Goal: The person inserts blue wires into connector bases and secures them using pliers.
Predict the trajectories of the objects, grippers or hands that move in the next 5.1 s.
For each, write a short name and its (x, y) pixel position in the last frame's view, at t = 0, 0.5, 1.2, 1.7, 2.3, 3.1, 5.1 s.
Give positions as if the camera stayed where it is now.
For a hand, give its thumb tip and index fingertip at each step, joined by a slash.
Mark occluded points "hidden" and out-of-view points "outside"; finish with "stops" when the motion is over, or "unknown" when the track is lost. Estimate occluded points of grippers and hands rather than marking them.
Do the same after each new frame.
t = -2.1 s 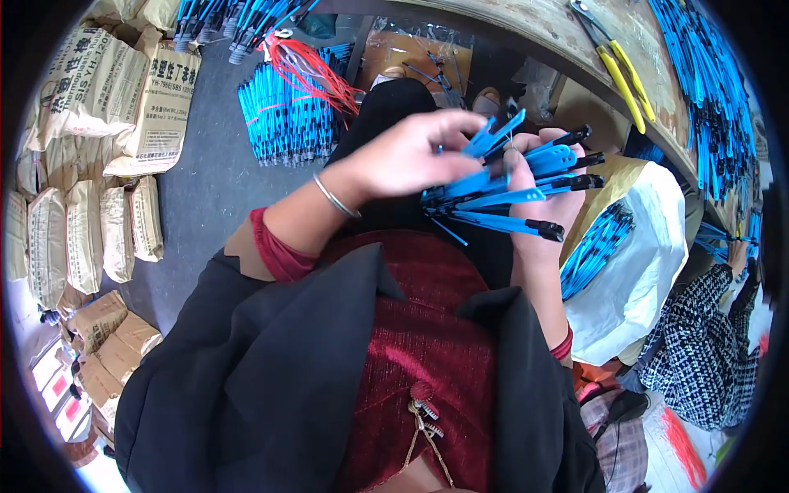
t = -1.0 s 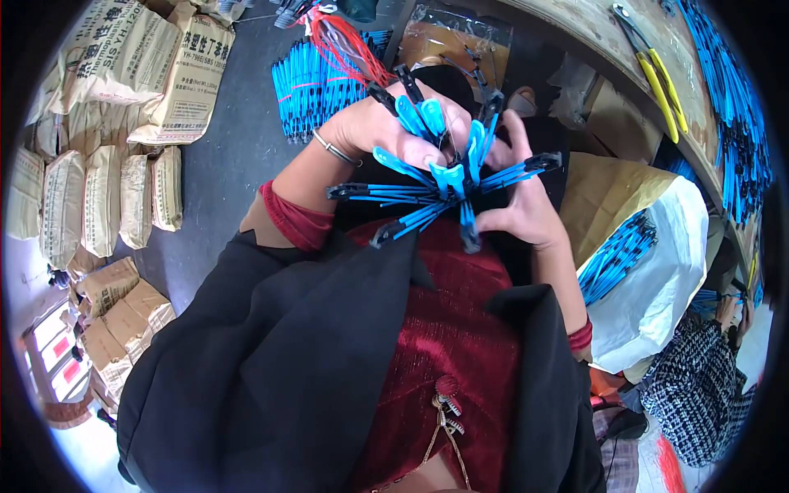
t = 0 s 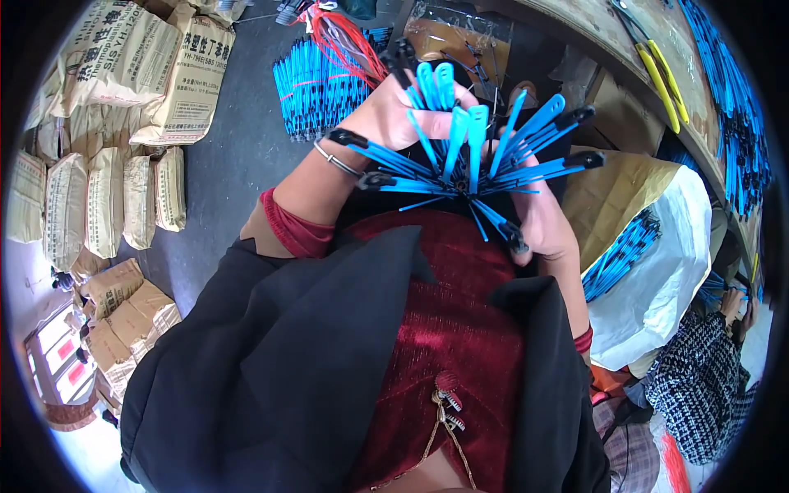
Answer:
bundle of blue ribs with black tips: (466, 160) (489, 161) (542, 161) (584, 123) (517, 130) (527, 127) (486, 150)
left hand: (470, 132)/(478, 115) (498, 166)/(503, 152) (548, 162)/(551, 141) (591, 124)/(587, 109) (524, 140)/(523, 117) unknown
right hand: (487, 202)/(492, 149) (492, 166)/(510, 140) (519, 167)/(541, 164) (555, 117)/(573, 114) (506, 150)/(524, 127) (522, 145)/(537, 128) (477, 167)/(495, 142)

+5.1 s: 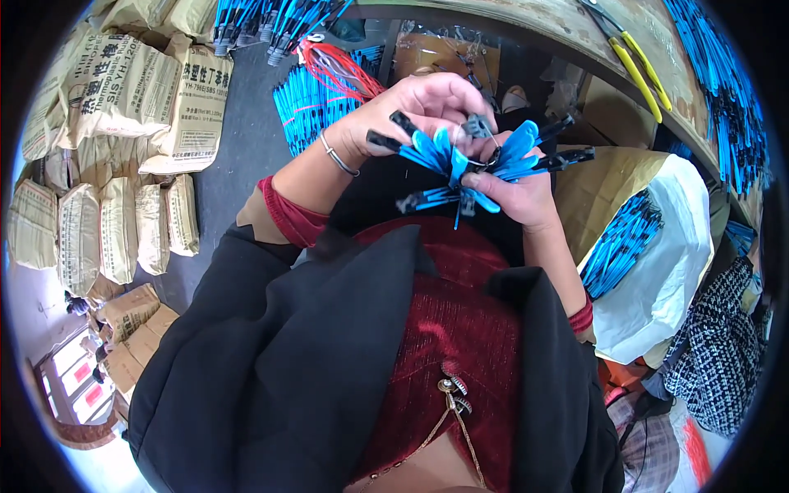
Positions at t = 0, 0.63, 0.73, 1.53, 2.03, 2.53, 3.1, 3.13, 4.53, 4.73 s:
bundle of blue ribs with black tips: (469, 166) (467, 170) (467, 169) (479, 151) (493, 146) (496, 171) (504, 186) (506, 187) (507, 191) (504, 197)
gray plastic connector base: (476, 127) (478, 147) (479, 148) (486, 132) (499, 134) (497, 153) (511, 161) (514, 162) (517, 173) (511, 185)
left hand: (460, 134)/(492, 102) (457, 147)/(487, 126) (458, 150)/(485, 135) (428, 117)/(497, 116) (486, 156)/(501, 125) (487, 175)/(496, 145) (503, 176)/(514, 153) (505, 176)/(515, 153) (507, 178)/(525, 151) (489, 180)/(515, 149)
right hand: (464, 182)/(479, 156) (462, 181)/(475, 154) (459, 180)/(475, 154) (464, 166)/(488, 143) (466, 165)/(493, 138) (535, 150)/(517, 156) (511, 184)/(515, 168) (512, 184)/(516, 169) (507, 199)/(532, 172) (501, 209)/(524, 176)

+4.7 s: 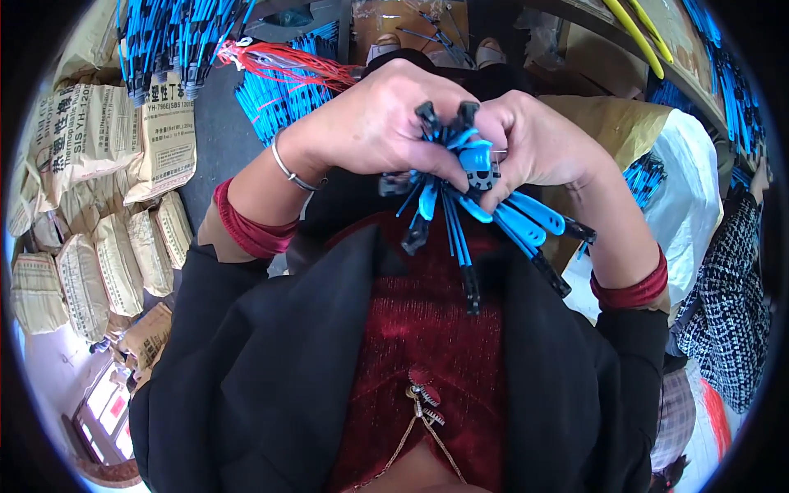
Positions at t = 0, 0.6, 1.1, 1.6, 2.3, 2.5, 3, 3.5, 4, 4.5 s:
bundle of blue ribs with black tips: (475, 191) (460, 188) (450, 126) (439, 113) (437, 113) (445, 111) (470, 106) (480, 104) (514, 121) (504, 108)
gray plastic connector base: (482, 175) (467, 172) (454, 114) (429, 107) (431, 113) (438, 112) (455, 108) hidden hidden hidden
yellow-handled pliers: (631, 18) (631, 18) (631, 18) (631, 18) (631, 18) (631, 18) (631, 18) (631, 18) (631, 18) outside
left hand: (452, 176)/(481, 133) (462, 191)/(537, 136) (392, 141)/(389, 94) (438, 133)/(424, 100) (439, 135)/(435, 102) (462, 141)/(452, 97) (467, 140)/(453, 76) (489, 119)/(472, 76) (500, 152)/(503, 104) (510, 143)/(515, 123)
right hand: (475, 202)/(498, 160) (470, 198)/(430, 128) (438, 145)/(457, 88) (454, 127)/(493, 68) (451, 138)/(446, 113) (460, 136)/(453, 109) (488, 107)/(477, 88) (513, 118)/(512, 115) (535, 122)/(528, 128) (636, 71)/(635, 66)

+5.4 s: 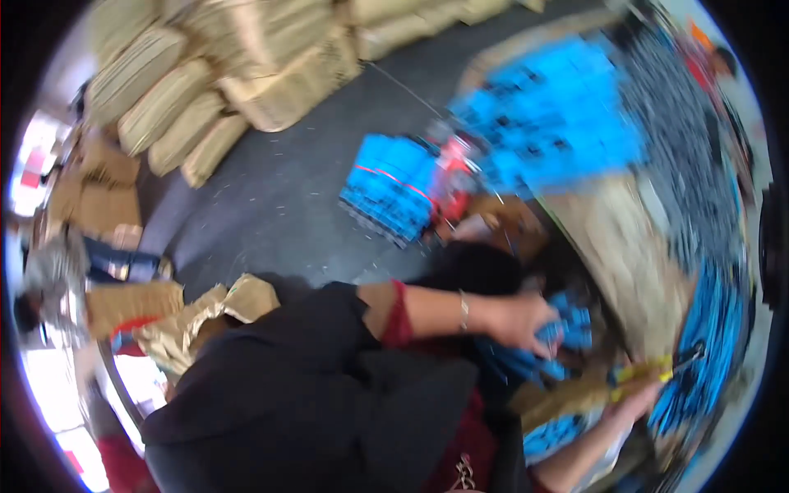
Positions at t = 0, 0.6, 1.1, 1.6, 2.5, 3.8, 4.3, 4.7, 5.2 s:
bundle of blue ribs with black tips: (549, 339) (534, 336) (532, 332) (524, 334) (529, 329) (531, 323) (605, 202) (566, 114) (574, 111)
gray plastic connector base: hidden (537, 346) (542, 336) (537, 339) (539, 337) (539, 327) hidden hidden hidden
yellow-handled pliers: (653, 370) (563, 392) (545, 380) (529, 386) (523, 394) (546, 376) (632, 386) (656, 336) (659, 297)
left hand: (544, 357)/(550, 347) (532, 373)/(549, 355) (533, 365)/(553, 347) (520, 367)/(542, 353) (524, 363)/(543, 352) (530, 359)/(545, 343) (696, 198)/(649, 182) (637, 107)/(619, 77) (644, 59)/(637, 28)
right hand: (659, 371)/(646, 354) (560, 400)/(570, 388) (540, 396)/(558, 379) (505, 412)/(521, 381) (510, 428)/(502, 390) (544, 398)/(552, 374) (610, 401)/(622, 389) (640, 357)/(659, 346) (649, 318)/(671, 311)

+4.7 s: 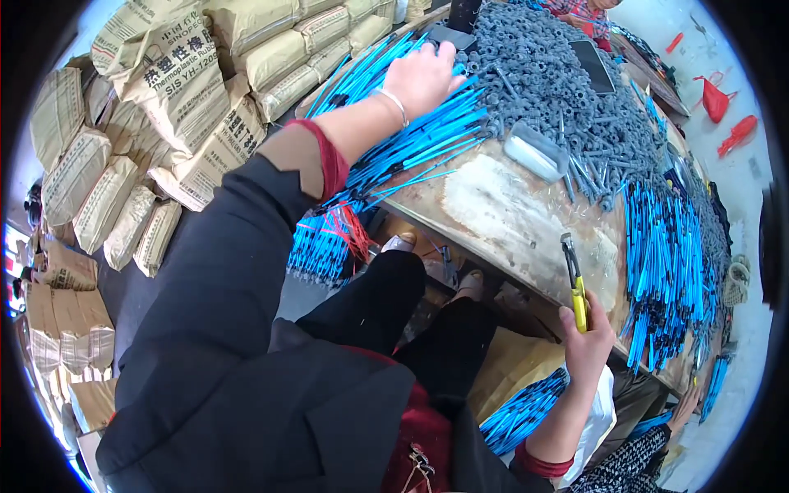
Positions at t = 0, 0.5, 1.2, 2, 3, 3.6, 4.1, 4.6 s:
bundle of blue ribs with black tips: (401, 117) (371, 114) hidden hidden hidden hidden hidden hidden
yellow-handled pliers: (577, 283) (574, 245) (580, 247) (587, 251) stops
small bunch of blue folding ribs: hidden hidden hidden hidden hidden (663, 228) (634, 206) (644, 232)
left hand: (465, 77)/(439, 59) (418, 31)/(404, 7) (276, 155)/(294, 137) (477, 257)/(486, 209) (626, 247)/(638, 221) (615, 215)/(616, 202) (612, 215)/(611, 200) (608, 247)/(622, 223)
right hand: (569, 311)/(591, 292) (573, 270)/(597, 253) (557, 35)/outside (696, 282)/(705, 271) (698, 235)/(701, 240) (668, 233)/(669, 237) (661, 231)/(663, 227) (690, 260)/(695, 254)

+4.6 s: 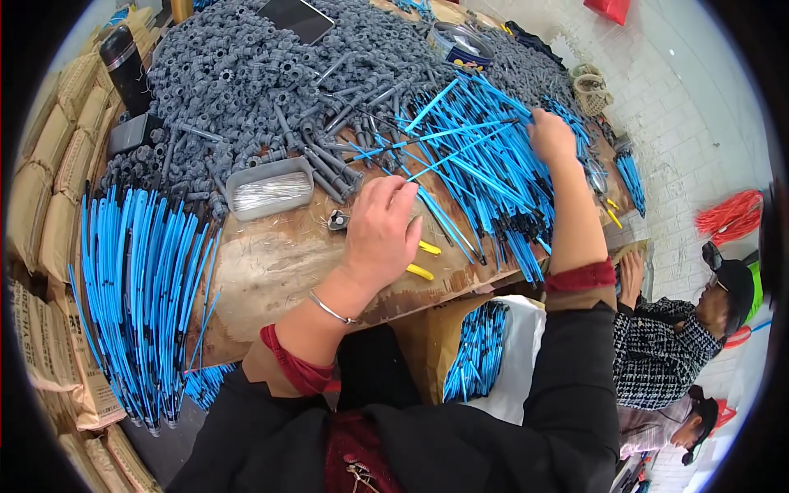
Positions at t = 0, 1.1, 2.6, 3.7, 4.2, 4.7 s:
small bunch of blue folding ribs: (456, 138) (414, 200) (398, 218) (338, 295) (345, 298) (340, 291)
single blue folding rib: hidden hidden hidden (402, 87) (322, 207) (317, 255)
left hand: (415, 220)/(413, 186) (422, 172)/(385, 148) (383, 192)/(385, 192) (316, 222)/(329, 215) (313, 217)/(332, 212) (318, 241)/(325, 231)
right hand: (529, 131)/(532, 120) (464, 215)/(468, 196) (573, 127)/(581, 128) (440, 90)/(453, 95) (462, 224)/(453, 225) (419, 148)/(439, 147)

